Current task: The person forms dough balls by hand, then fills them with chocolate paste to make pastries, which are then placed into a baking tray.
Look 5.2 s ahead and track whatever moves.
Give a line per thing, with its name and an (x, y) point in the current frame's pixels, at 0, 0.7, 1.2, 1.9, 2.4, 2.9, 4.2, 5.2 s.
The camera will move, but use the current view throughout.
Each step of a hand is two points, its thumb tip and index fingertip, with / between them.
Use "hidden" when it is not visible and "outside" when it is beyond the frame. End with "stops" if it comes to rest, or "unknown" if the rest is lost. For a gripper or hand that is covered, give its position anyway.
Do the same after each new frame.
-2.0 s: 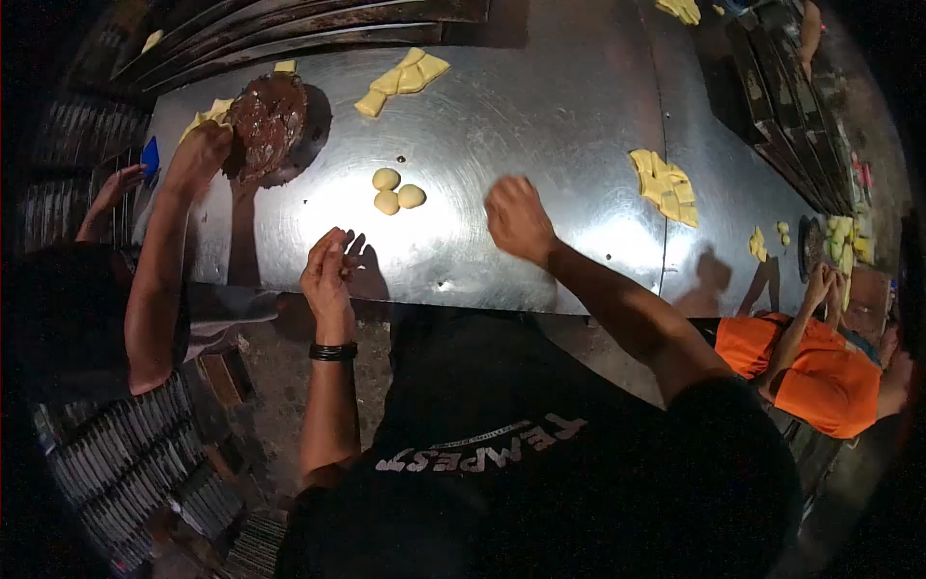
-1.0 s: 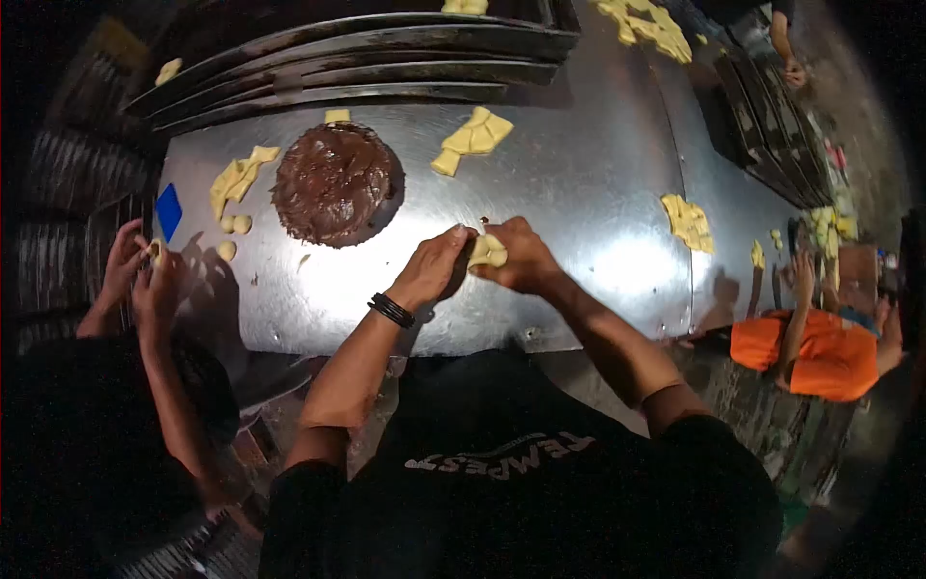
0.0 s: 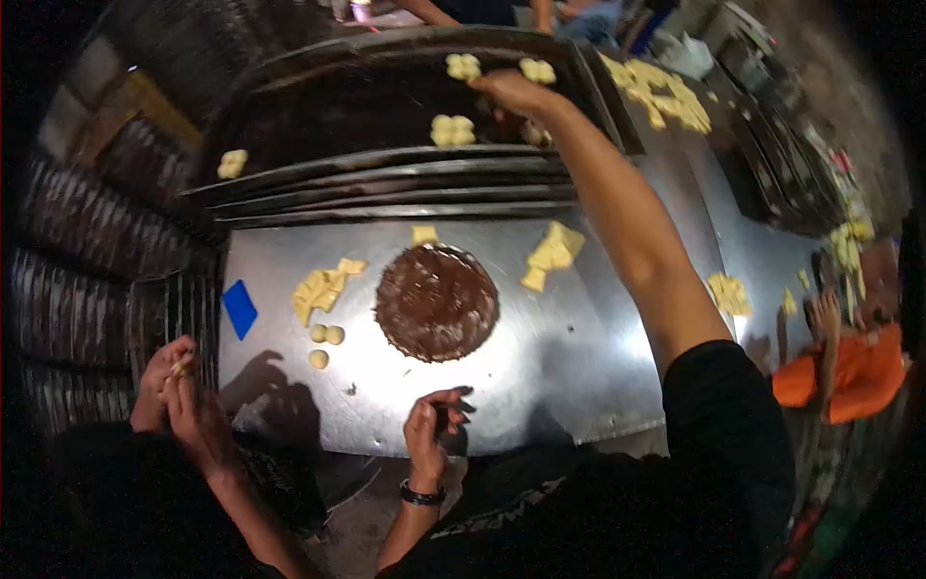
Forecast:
yellow dough piece: (570, 243) (606, 264) (618, 427) (443, 352) (588, 395) (606, 384) hidden (669, 313)
left hand: (426, 404)/(451, 398) (569, 409)/(573, 401) (597, 392)/(574, 366) (420, 443)/(428, 430) (573, 400)/(574, 388) (605, 405)/(597, 378) (529, 408)/(519, 400) (552, 283)/(533, 271)
right hand: (466, 87)/(478, 96) (607, 265)/(608, 256) (621, 426)/(587, 397) (443, 351)/(432, 343) (611, 393)/(584, 379) (608, 380)/(598, 362) (631, 390)/(625, 387) (663, 319)/(666, 308)

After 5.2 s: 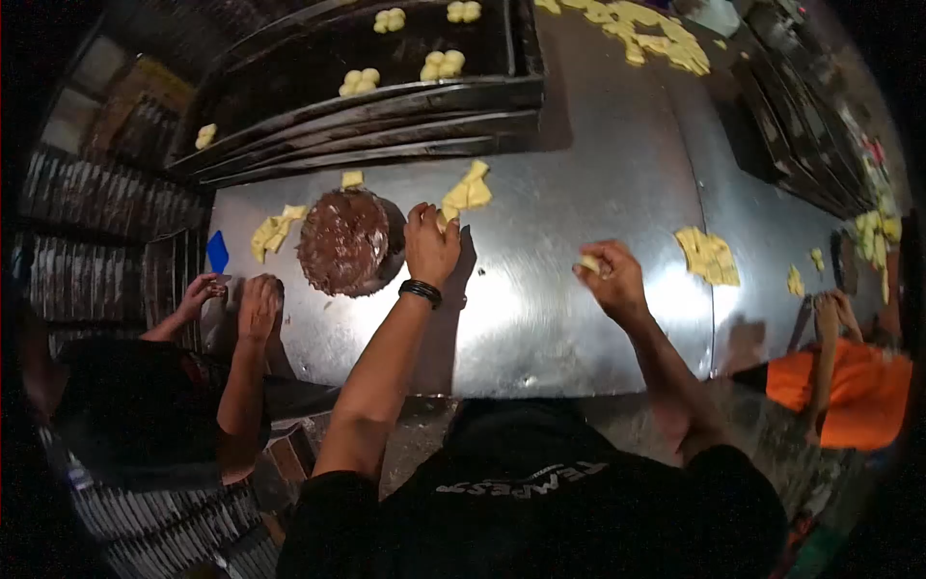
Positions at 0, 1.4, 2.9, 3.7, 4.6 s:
yellow dough piece: (590, 263) (575, 219) stops
yellow dough piece: (444, 219) (353, 277) (376, 397) hidden (548, 352)
left hand: (453, 222)/(437, 210) (334, 388)/(344, 378) (347, 405)/(367, 384) (393, 400)/(401, 389) (366, 405)/(377, 395)
right hand: (578, 269)/(584, 256) (359, 278)/(338, 274) (382, 391)/(361, 375) (481, 348)/(478, 339) (535, 350)/(541, 341)

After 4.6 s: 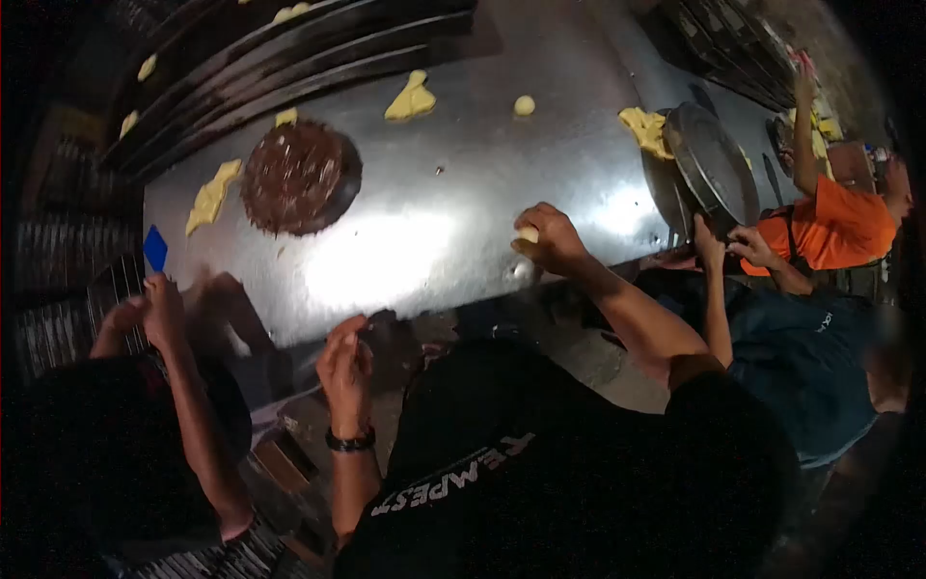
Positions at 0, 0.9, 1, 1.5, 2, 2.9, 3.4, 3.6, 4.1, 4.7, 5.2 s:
yellow dough piece: (528, 234) (542, 107) stops
yellow dough piece: (421, 101) (418, 106) (426, 137) (374, 367) (293, 210) (359, 327) (356, 235) (343, 247) (326, 335) (507, 197) (515, 199)
left hand: (351, 333)/(360, 321) (374, 259)/(385, 246) (369, 268)/(376, 259) (322, 325)/(307, 299) (312, 354)/(308, 346) (317, 335)/(329, 324) (346, 262)/(345, 229) (322, 280)/(333, 244) (271, 359)/(306, 326) (491, 198)/(481, 172) (445, 188)/(486, 179)
right hand: (516, 233)/(519, 223) (422, 111)/(425, 99) (428, 138)/(427, 122) (357, 368)/(341, 329) (302, 203)/(287, 207) (384, 317)/(367, 308) (366, 228)/(350, 219) (356, 246)/(344, 235) (339, 333)/(325, 315) (510, 190)/(505, 178) (531, 186)/(523, 178)

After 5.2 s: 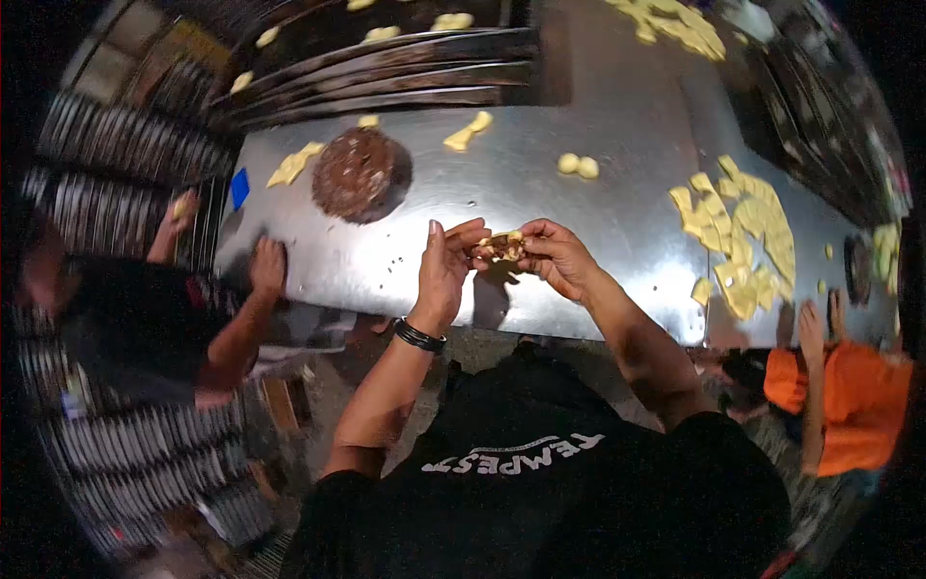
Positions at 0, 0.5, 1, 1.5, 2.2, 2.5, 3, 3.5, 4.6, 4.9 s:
yellow dough piece: (502, 248) (345, 342) (348, 382) (393, 304) (353, 306) (348, 282) (396, 283) (387, 302) (418, 295) (425, 292)
left hand: (430, 222)/(480, 223) (347, 365)/(336, 341) (336, 391)/(332, 379) (387, 328)/(384, 305) (321, 317)/(341, 303) (321, 305)/(341, 276) (394, 302)/(382, 285) (371, 318)/(372, 310) (407, 306)/(405, 291) (398, 296)/(408, 278)
right hand: (526, 240)/(522, 231) (359, 336)/(355, 324) (356, 376)/(356, 364) (408, 304)/(397, 284) (369, 295)/(367, 290) (359, 290)/(359, 277) (408, 272)/(399, 262) (403, 290)/(401, 279) (417, 293)/(410, 282) (432, 288)/(426, 279)

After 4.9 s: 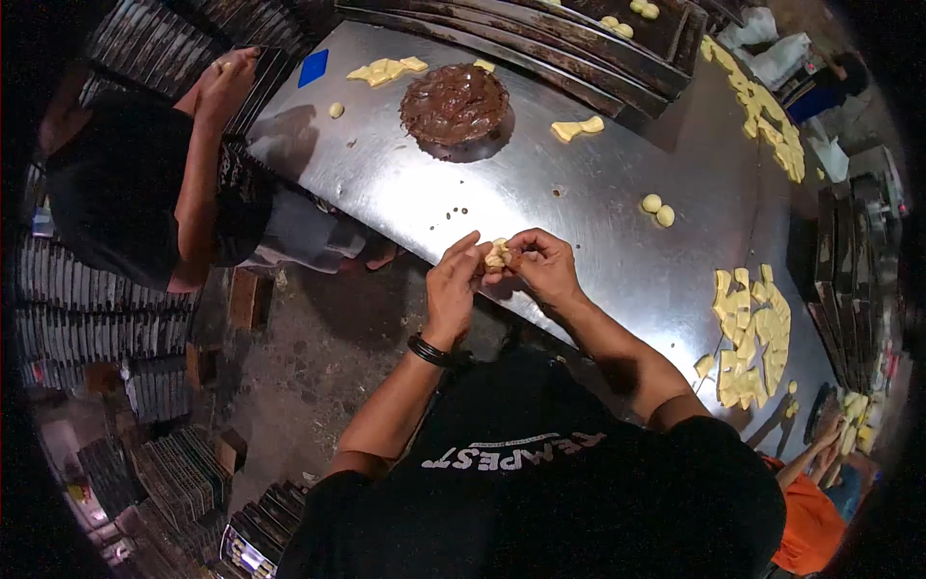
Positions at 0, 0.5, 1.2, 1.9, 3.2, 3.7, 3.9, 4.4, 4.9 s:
yellow dough piece: (496, 256) (580, 273) hidden hidden (673, 186) (528, 207) (505, 192) hidden hidden
left hand: (472, 248)/(483, 234) (433, 244)/(445, 234) (406, 202)/(396, 189) (407, 199)/(412, 184) (517, 209)/(519, 201) (387, 238)/(397, 231) (340, 248)/(348, 240) (467, 222)/(473, 210) (515, 220)/(523, 210)
right hand: (505, 255)/(501, 244) (578, 282)/(578, 272) (587, 294)/(582, 285) (609, 296)/(612, 290) (684, 170)/(672, 169) (530, 185)/(523, 190) (509, 168)/(501, 167) (611, 302)/(617, 302) (632, 336)/(633, 332)

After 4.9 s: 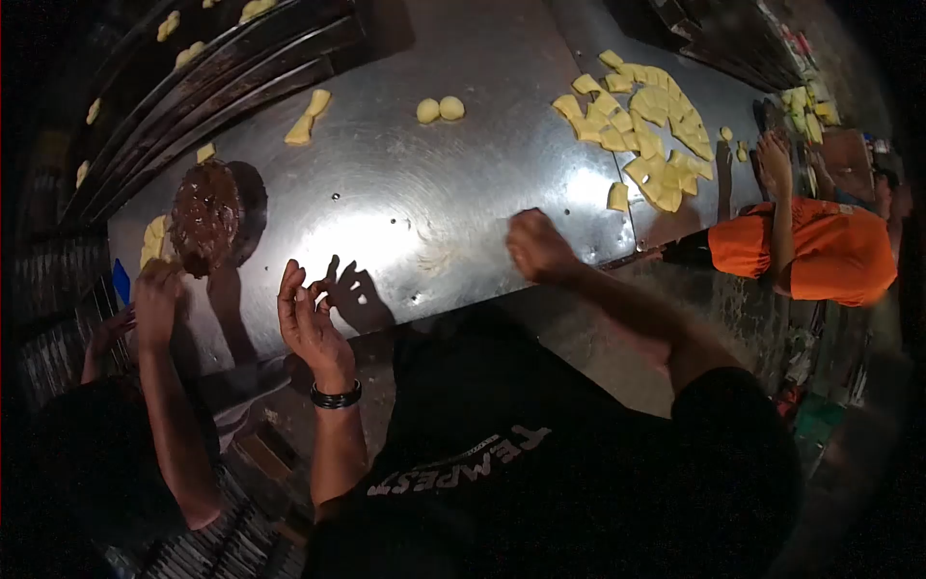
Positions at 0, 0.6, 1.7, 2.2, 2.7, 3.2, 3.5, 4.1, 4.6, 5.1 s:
yellow dough piece: hidden (517, 226) (428, 92) stops
yellow dough piece: (318, 101) (318, 101) (317, 100) (300, 167) (344, 350) (220, 294) (239, 358) (328, 311) (282, 331) (212, 249)
left hand: (299, 290)/(299, 271) (286, 330)/(285, 315) (275, 245)/(293, 234) (234, 281)/(236, 266) (294, 307)/(274, 267) (228, 365)/(228, 348) (225, 362)/(231, 348) (282, 287)/(291, 284) (246, 327)/(246, 302) (225, 373)/(227, 365)
right hand: (515, 246)/(512, 242) (514, 220)/(515, 212) (328, 99)/(338, 90) (305, 170)/(301, 148) (333, 353)/(311, 304) (224, 299)/(206, 290) (237, 355)/(228, 332) (332, 319)/(317, 290) (272, 329)/(259, 310) (224, 246)/(210, 245)

